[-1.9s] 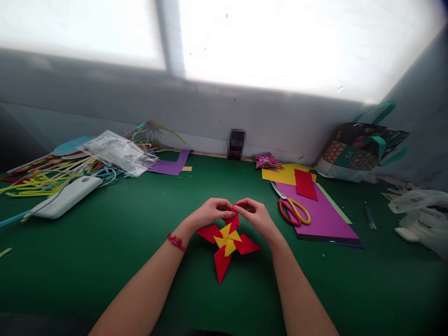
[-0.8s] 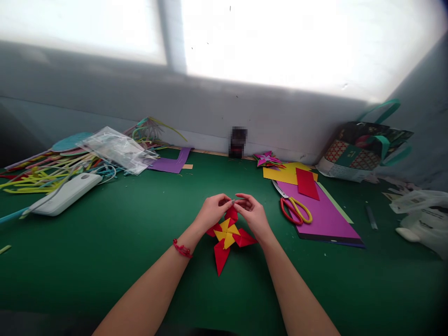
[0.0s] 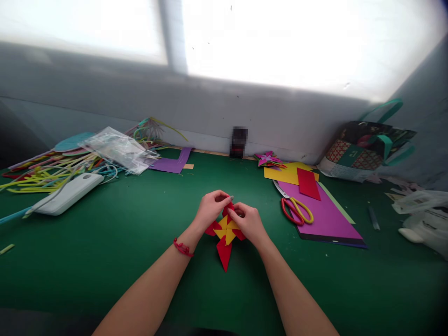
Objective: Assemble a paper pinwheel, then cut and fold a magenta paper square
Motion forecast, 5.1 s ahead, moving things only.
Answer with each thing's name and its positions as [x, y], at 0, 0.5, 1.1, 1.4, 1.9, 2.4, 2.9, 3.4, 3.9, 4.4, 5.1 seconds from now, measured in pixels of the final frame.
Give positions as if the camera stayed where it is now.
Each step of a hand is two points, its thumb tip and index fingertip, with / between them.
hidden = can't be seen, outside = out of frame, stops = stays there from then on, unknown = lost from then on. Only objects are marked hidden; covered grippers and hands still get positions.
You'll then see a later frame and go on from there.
right hand: [230, 209]/[229, 215] [229, 210]/[230, 217] [231, 210]/[231, 216] [230, 210]/[230, 217] [230, 210]/[232, 217] [228, 211]/[229, 218] [229, 212]/[234, 223] stops

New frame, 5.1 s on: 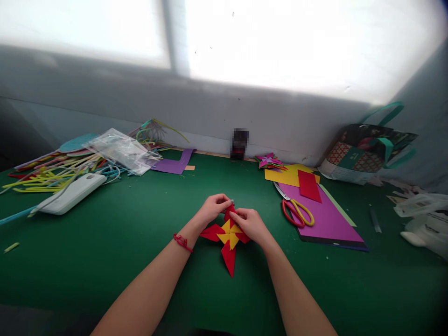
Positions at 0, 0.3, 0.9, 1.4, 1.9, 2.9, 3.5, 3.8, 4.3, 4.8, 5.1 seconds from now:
red and yellow paper pinwheel: [230, 233] [229, 234] [231, 231] [239, 228] [240, 226] [235, 207] [236, 211] stops
left hand: [234, 201]/[232, 206] [234, 201]/[231, 207] [234, 209]/[231, 211] [237, 216]/[232, 218] [240, 211]/[242, 211] [229, 189]/[232, 192] [231, 196]/[232, 198] stops
right hand: [232, 212]/[238, 224] [231, 213]/[237, 224] [234, 210]/[238, 222] [238, 207]/[239, 217] [241, 204]/[238, 211] [243, 203]/[239, 199] [240, 206]/[237, 206] stops

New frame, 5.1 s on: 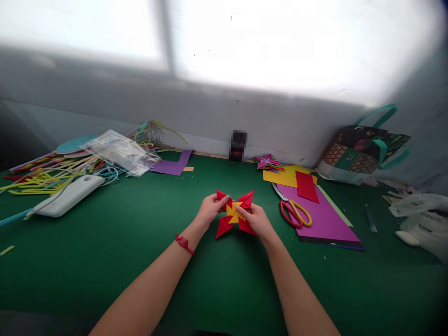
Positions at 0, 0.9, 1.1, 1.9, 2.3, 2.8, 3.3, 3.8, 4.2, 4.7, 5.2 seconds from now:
right hand: [239, 207]/[236, 206] [235, 207]/[232, 204] [235, 207]/[232, 205] [236, 207]/[234, 204] [234, 209]/[233, 206] [233, 210]/[231, 207] [231, 211]/[230, 210] [235, 209]/[234, 208] [244, 197]/[239, 200] [245, 206]/[243, 210] [242, 205]/[240, 209]

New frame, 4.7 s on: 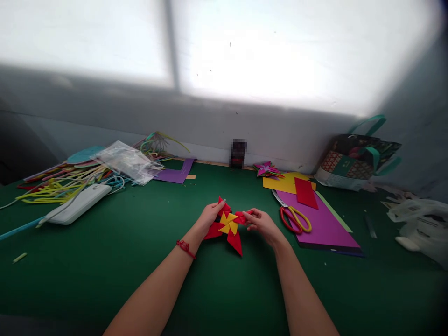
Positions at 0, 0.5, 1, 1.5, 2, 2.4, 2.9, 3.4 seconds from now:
red and yellow paper pinwheel: [229, 223] [232, 221] [232, 215] [234, 222] [233, 220] [238, 236] [248, 174] [248, 174]
left hand: [226, 200]/[228, 210] [226, 199]/[230, 208] [232, 208]/[232, 207] [233, 211]/[234, 212] [233, 210]/[233, 210] [210, 190]/[217, 198] [204, 190]/[211, 196] [217, 196]/[222, 202]
right hand: [245, 213]/[243, 216] [242, 211]/[241, 215] [249, 205]/[249, 213] [250, 210]/[251, 215] [249, 209]/[250, 214] [251, 220]/[253, 224] [254, 206]/[251, 200] [250, 196]/[251, 195]

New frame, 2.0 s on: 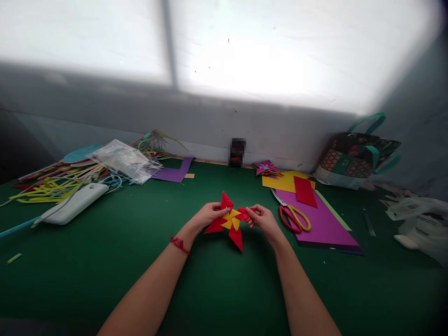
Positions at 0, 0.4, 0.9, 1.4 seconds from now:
red and yellow paper pinwheel: [232, 219] [237, 235] [247, 172] [247, 172]
left hand: [231, 209]/[232, 209] [208, 189]/[215, 197] [202, 189]/[209, 195] [216, 195]/[220, 201]
right hand: [247, 208]/[249, 213] [250, 219]/[252, 223] [252, 205]/[250, 199] [249, 194]/[250, 194]

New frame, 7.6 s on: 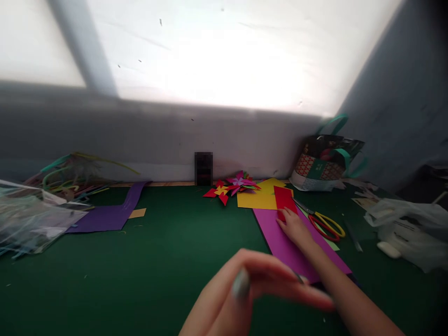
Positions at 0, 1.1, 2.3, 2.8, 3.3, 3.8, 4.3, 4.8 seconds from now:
magenta paper sheet: [295, 246] [297, 246] [339, 234] [248, 242] [216, 247] [186, 252] stops
red paper strip: [286, 203] [298, 204] stops
black paper sheet: [320, 289] [320, 289] [320, 289] [320, 289] [309, 243] [306, 232] hidden hidden
dark blue paper sheet: hidden hidden hidden hidden [352, 280] [310, 249] [315, 242] [314, 242]
left hand: [246, 264]/[273, 276] [253, 216]/[250, 207] [259, 207]/[259, 199] [232, 212]/[225, 206] unknown
right hand: [279, 219]/[279, 210] [295, 231]/[289, 225] [371, 236]/[369, 225] [308, 231]/[302, 223] [284, 257]/[268, 238] [303, 236]/[293, 223] [313, 231]/[309, 227] [314, 227]/[307, 226]

